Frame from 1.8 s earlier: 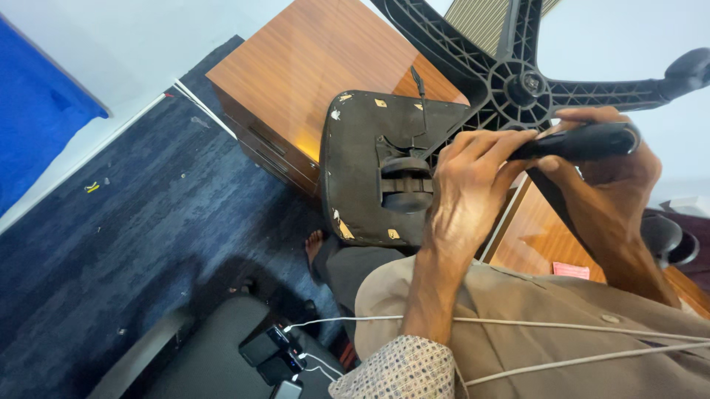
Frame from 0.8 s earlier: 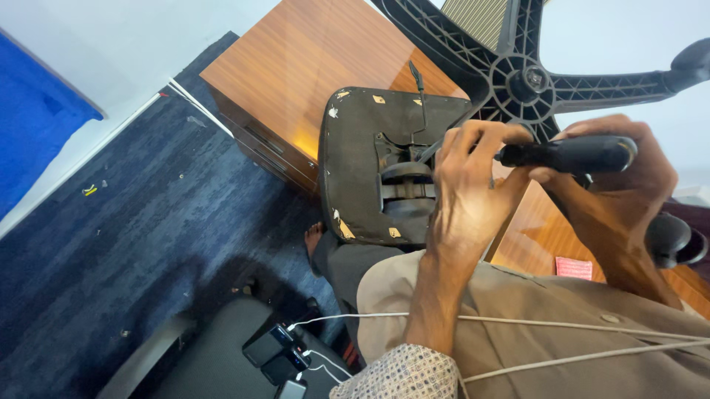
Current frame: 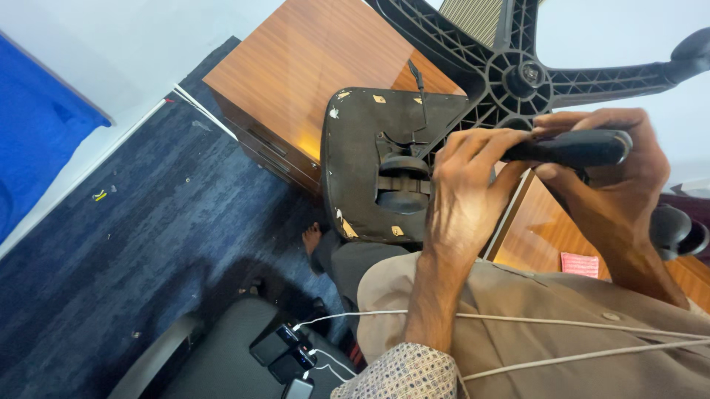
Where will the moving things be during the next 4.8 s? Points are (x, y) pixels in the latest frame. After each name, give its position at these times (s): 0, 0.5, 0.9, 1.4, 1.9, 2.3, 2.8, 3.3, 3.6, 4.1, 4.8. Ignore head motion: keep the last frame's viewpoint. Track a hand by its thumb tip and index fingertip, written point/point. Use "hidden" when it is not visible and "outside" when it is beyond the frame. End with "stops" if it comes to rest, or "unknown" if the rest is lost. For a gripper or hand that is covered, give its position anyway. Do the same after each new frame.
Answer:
black-handled screwdriver: (557, 149) (556, 148) (558, 143) (555, 144) (563, 137) (567, 131) (574, 128) (560, 143) (564, 124) (572, 128) (574, 124)
left hand: (524, 162)/(520, 138) (526, 162)/(516, 133) (524, 158)/(511, 121) (524, 161)/(515, 115) (521, 158)/(515, 114) (523, 154)/(520, 124) (534, 153)/(531, 119) (524, 158)/(517, 128) (528, 151)/(519, 110) (527, 154)/(521, 114) (524, 154)/(528, 118)
right hand: (540, 165)/(572, 125) (532, 165)/(567, 122) (544, 161)/(575, 112) (540, 159)/(573, 113) (543, 149)/(580, 107) (542, 149)/(569, 119) (544, 137)/(585, 113) (534, 154)/(572, 129) (552, 155)/(584, 99) (551, 150)/(585, 103) (545, 142)/(577, 104)

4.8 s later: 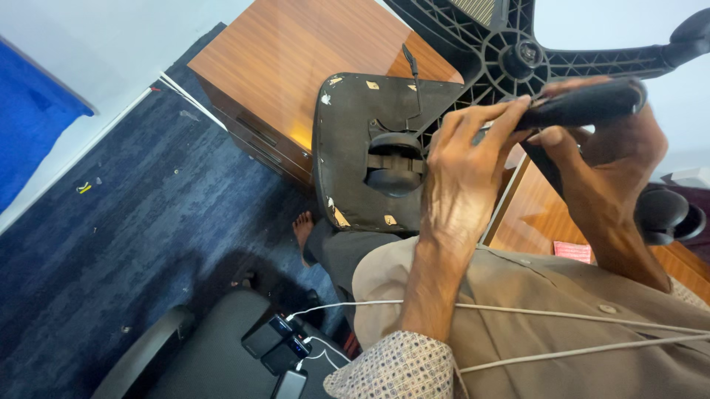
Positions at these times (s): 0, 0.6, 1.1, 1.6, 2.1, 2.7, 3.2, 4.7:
black-handled screwdriver: (570, 110) (570, 115) (571, 106) (608, 142) (560, 199) (586, 199) (567, 179) (619, 158)
left hand: (519, 141)/(523, 104) (520, 140)/(511, 102) (520, 136)/(513, 101) (469, 145)/(465, 101) (446, 131)/(450, 108) (508, 146)/(479, 124) (519, 161)/(505, 167) (550, 198)/(538, 174)
right hand: (541, 128)/(573, 88) (544, 139)/(576, 93) (546, 118)/(580, 91) (610, 114)/(607, 111) (553, 179)/(530, 165) (572, 170)/(556, 155) (560, 155)/(550, 138) (661, 163)/(668, 134)

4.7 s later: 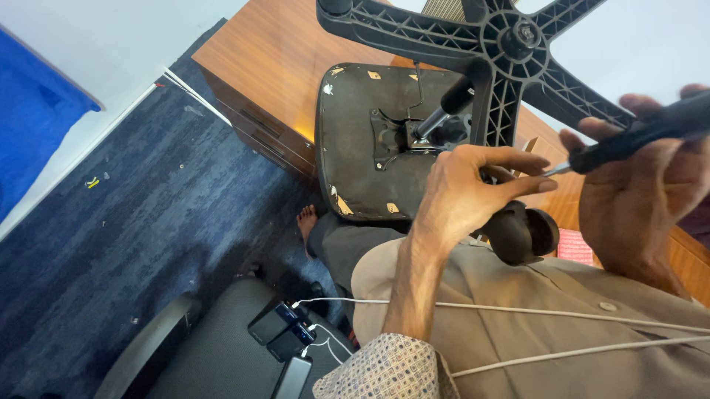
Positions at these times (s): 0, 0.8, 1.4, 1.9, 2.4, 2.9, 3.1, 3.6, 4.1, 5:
black-handled screwdriver: (621, 144) (609, 132) (589, 106) (585, 101) (592, 100) (605, 107) (598, 112) (593, 112) (611, 128) (597, 124)
left hand: (551, 184)/(539, 161) (548, 186)/(535, 157) (548, 163)/(532, 131) (546, 149)/(542, 135) (548, 147)/(544, 131) (560, 157)/(550, 136) (553, 149)/(550, 136) (548, 148)/(550, 143) (551, 159)/(551, 153) (582, 166)/(550, 136)
right hand: (664, 149)/(671, 120) (583, 149)/(606, 115) (567, 130)/(586, 86) (587, 123)/(602, 68) (602, 131)/(614, 64) (565, 125)/(583, 86) (610, 126)/(619, 73) (607, 143)/(610, 91) (605, 149)/(606, 96) (578, 142)/(601, 101)

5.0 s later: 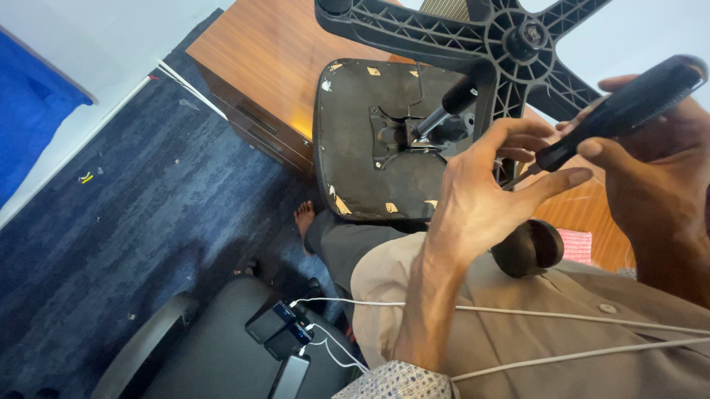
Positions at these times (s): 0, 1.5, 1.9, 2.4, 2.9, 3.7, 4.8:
black-handled screwdriver: (599, 124) (608, 115) (614, 117) (613, 117) (619, 122) (613, 125) (600, 113)
left hand: (584, 167)/(552, 136) (562, 150)/(568, 148) (565, 157)/(563, 141) (581, 159)/(574, 150) (579, 161)/(565, 150) (566, 160)/(564, 144) (566, 154)/(557, 119)
right hand: (579, 142)/(604, 101) (620, 133)/(629, 75) (613, 137)/(624, 85) (611, 141)/(624, 99) (598, 143)/(620, 100) (610, 144)/(629, 75) (592, 139)/(617, 77)

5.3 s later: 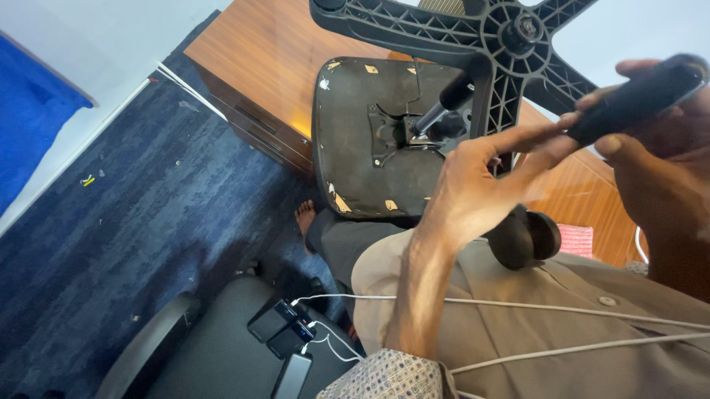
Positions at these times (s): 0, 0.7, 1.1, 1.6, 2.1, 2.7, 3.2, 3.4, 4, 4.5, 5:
black-handled screwdriver: (610, 114) (617, 122) (606, 120) (606, 123) (608, 126) (610, 124) (610, 119) (618, 128) (611, 121) (575, 126) (584, 123)
left hand: (565, 154)/(561, 130) (577, 158)/(561, 143) (582, 165)/(556, 132) (580, 168)/(555, 131) (571, 165)/(553, 141) (569, 169)/(557, 143) (575, 158)/(557, 142) (561, 160)/(559, 146) (561, 165)/(562, 150) (551, 176)/(539, 145) (548, 181)/(534, 141)
right hand: (598, 144)/(624, 77) (585, 140)/(622, 106) (589, 133)/(625, 90) (589, 141)/(627, 98) (583, 147)/(610, 101) (581, 140)/(617, 102) (587, 140)/(617, 108) (600, 150)/(626, 105) (598, 144)/(601, 98) (538, 155)/(568, 117) (557, 145)/(583, 94)

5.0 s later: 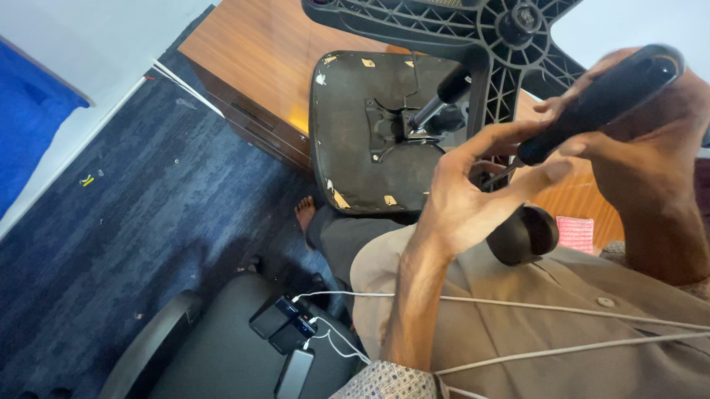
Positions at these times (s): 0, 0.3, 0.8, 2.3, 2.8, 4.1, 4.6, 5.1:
black-handled screwdriver: (585, 114) (584, 114) (590, 119) (600, 149) (597, 157) (593, 146) (601, 148) (603, 147)
left hand: (548, 174)/(534, 134) (542, 160)/(540, 137) (545, 164)/(538, 145) (553, 181)/(540, 155) (557, 187)/(539, 160) (557, 180)/(538, 160) (569, 180)/(544, 156) (578, 177)/(558, 149)
right hand: (557, 138)/(583, 85) (578, 139)/(575, 88) (561, 153)/(571, 100) (598, 183)/(596, 122) (566, 181)/(579, 145) (600, 175)/(595, 114) (598, 183)/(591, 120) (576, 175)/(597, 132)

